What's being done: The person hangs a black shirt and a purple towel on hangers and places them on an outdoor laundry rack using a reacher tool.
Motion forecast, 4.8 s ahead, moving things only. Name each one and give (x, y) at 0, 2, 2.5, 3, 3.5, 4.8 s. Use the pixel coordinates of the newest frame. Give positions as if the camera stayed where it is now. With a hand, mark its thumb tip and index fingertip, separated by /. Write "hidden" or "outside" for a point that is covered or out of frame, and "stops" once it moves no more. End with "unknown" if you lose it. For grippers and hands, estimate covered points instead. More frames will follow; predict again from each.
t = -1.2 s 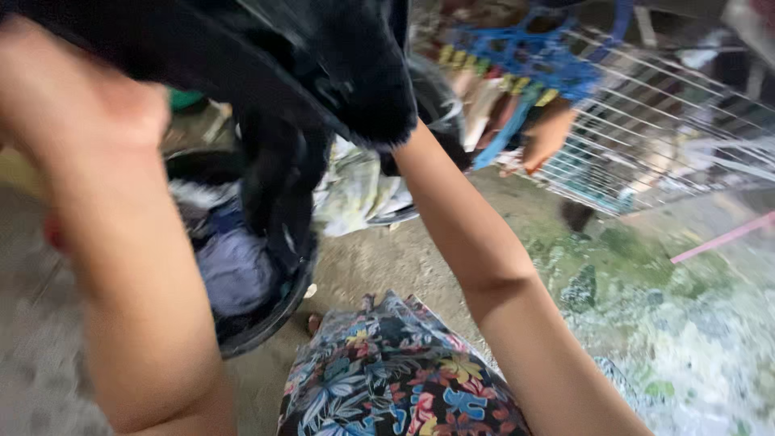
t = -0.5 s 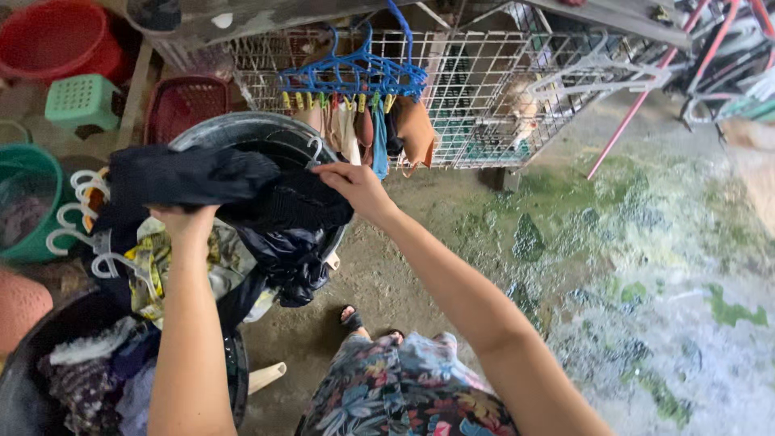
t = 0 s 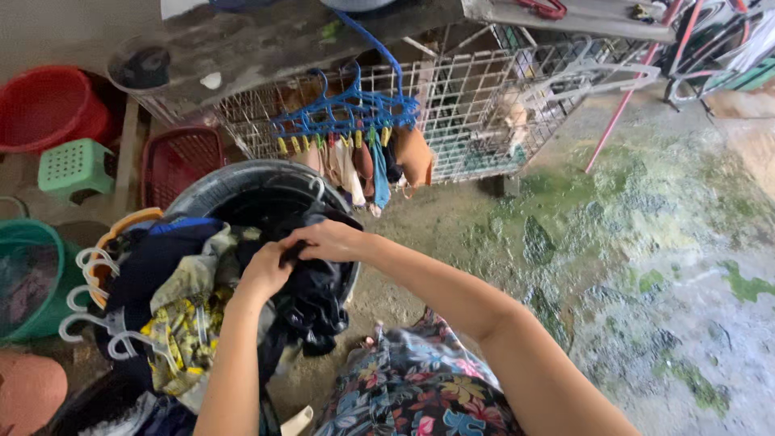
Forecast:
black pants: (309, 281) (314, 251) (322, 261) (327, 270) (350, 285) (758, 262)
orange plastic hanger: hidden (543, 47) (462, 177) (381, 204) (424, 197) outside
left hand: (291, 260)/(292, 248) (294, 222)/(295, 211) (342, 265)/(317, 252) (384, 305)/(388, 290) (347, 254)/(316, 249) (764, 183)/outside
right hand: (302, 253)/(289, 243) (538, 63)/(542, 55) (449, 252)/(450, 240) (375, 274)/(383, 264) (398, 278)/(407, 267) outside

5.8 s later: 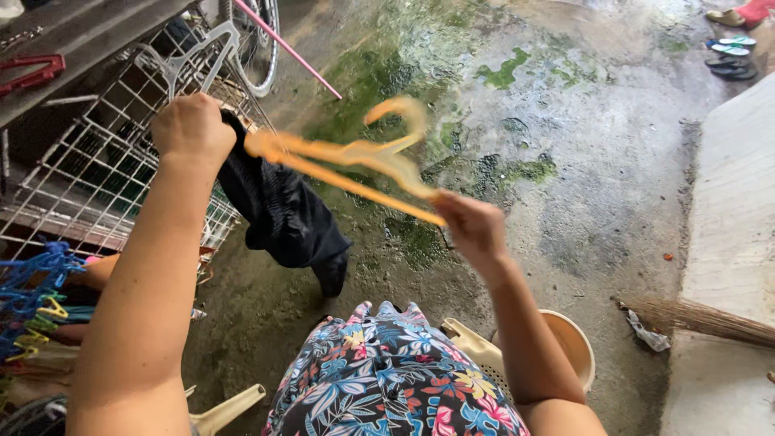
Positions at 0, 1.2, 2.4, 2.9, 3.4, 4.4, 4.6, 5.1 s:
black pants: (288, 216) (328, 187) (247, 241) (275, 228) (324, 185) (249, 9) (239, 2) (244, 29)
orange plastic hanger: (363, 163) (407, 141) (240, 205) (264, 181) (326, 130) (235, 27) (233, 23) (241, 38)
pink forked reacher pole: (286, 48) (286, 48) (286, 48) (286, 48) (286, 48) (241, 24) (234, 31) (239, 54)
left hand: (211, 126)/(205, 133) (326, 136)/(299, 119) (142, 246)/(119, 236) (190, 206)/(161, 198) (241, 189)/(240, 174) (204, 44)/(190, 33) (204, 51)/(190, 37) (212, 63)/(197, 50)
right hand: (438, 202)/(432, 191) (369, 199)/(364, 192) (361, 184)/(343, 180) (333, 191)/(338, 172) (399, 134)/(403, 115) outside outside outside

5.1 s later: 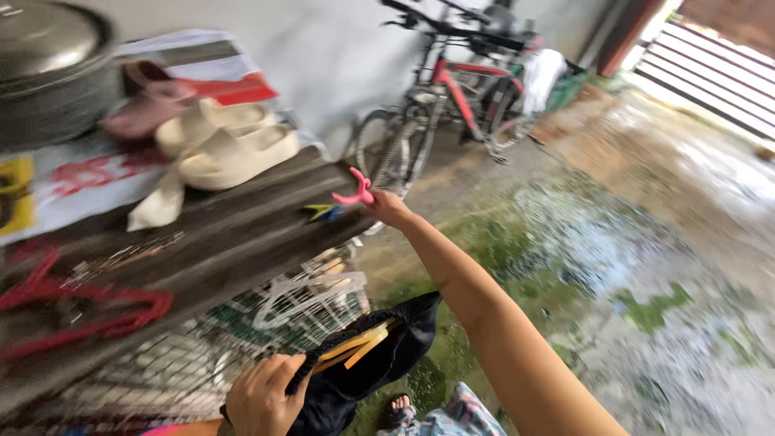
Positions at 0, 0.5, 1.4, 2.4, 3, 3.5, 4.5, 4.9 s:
black pants: (363, 361) (519, 299) outside outside outside outside outside outside
orange plastic hanger: (357, 345) (504, 275) outside outside outside outside hidden hidden
pink forked reacher pole: (369, 200) (622, 208) (734, 255) outside outside outside outside outside
left hand: (309, 369)/(300, 355) (459, 272)/(456, 262) outside/(772, 44) outside outside outside outside outside
right hand: (363, 208)/(370, 200) (632, 186)/(634, 188) (716, 231)/(717, 238) outside outside outside outside outside

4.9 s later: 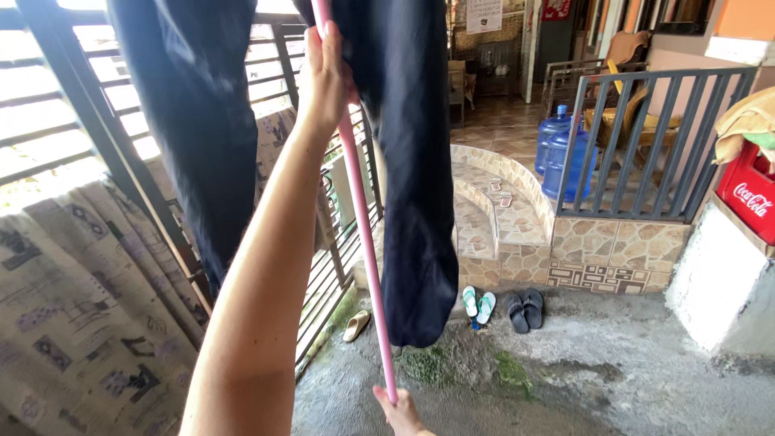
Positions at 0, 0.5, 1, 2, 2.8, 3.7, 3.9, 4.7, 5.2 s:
black pants: (297, 85) outside outside outside hidden hidden hidden hidden hidden
pink forked reacher pole: (355, 182) (376, 79) outside (407, 2) (412, 313) outside outside hidden hidden
left hand: (336, 35)/(333, 31) (383, 119)/(372, 89) (397, 106)/(389, 71) (392, 136)/(391, 115) (471, 401)/(472, 386) outside unknown
right hand: (372, 386)/(378, 397) (391, 158)/(380, 172) outside/(402, 0) (410, 17)/(398, 24) outside outside unknown

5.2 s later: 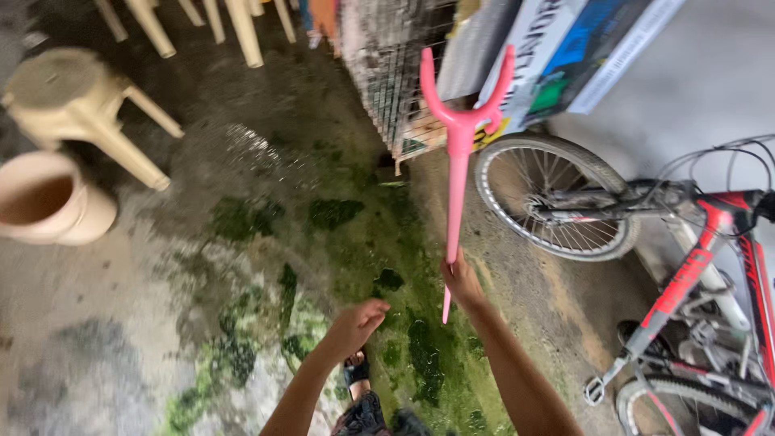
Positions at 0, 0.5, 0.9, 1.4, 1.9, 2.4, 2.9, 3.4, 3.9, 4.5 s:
pink forked reacher pole: (457, 200) (461, 96) (451, 68) outside outside stops
left hand: (382, 319)/(386, 310) (413, 203)/(415, 203) (408, 170)/(410, 175) (324, 145)/(327, 146) (217, 83)/(225, 84) (178, 31)/(183, 34) outside outside outside outside
right hand: (444, 262)/(448, 253) (451, 142)/(456, 135) (442, 101)/(450, 94) outside (234, 13)/(225, 4) outside outside outside outside outside

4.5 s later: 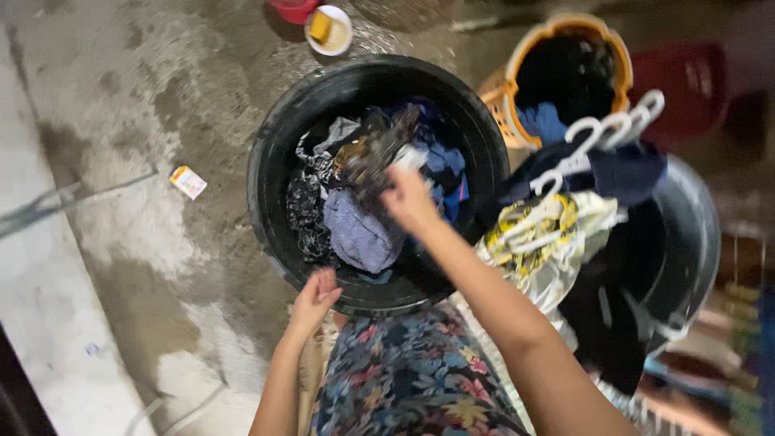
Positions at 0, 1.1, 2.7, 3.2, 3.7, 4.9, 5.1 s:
light purple towel: (361, 233) (361, 233) (361, 233) (367, 228) (400, 254) (437, 376) (416, 364)
dark brown patterned garment: (378, 151) (413, 147) stops
small black and grey garment: (325, 143) (330, 140) (336, 124) (350, 152) stops
left hand: (339, 292)/(329, 271) (291, 274)/(293, 254) (273, 101)/(253, 80) (268, 257)/(279, 230) (350, 280)/(364, 204) (402, 385)/(406, 372) (371, 373)/(381, 353)
right hand: (388, 198)/(389, 176) (306, 171)/(309, 147) (308, 140)/(348, 27) (346, 267)/(365, 258) (424, 334)/(429, 321) (501, 430)/(480, 411) (466, 407)/(456, 392)

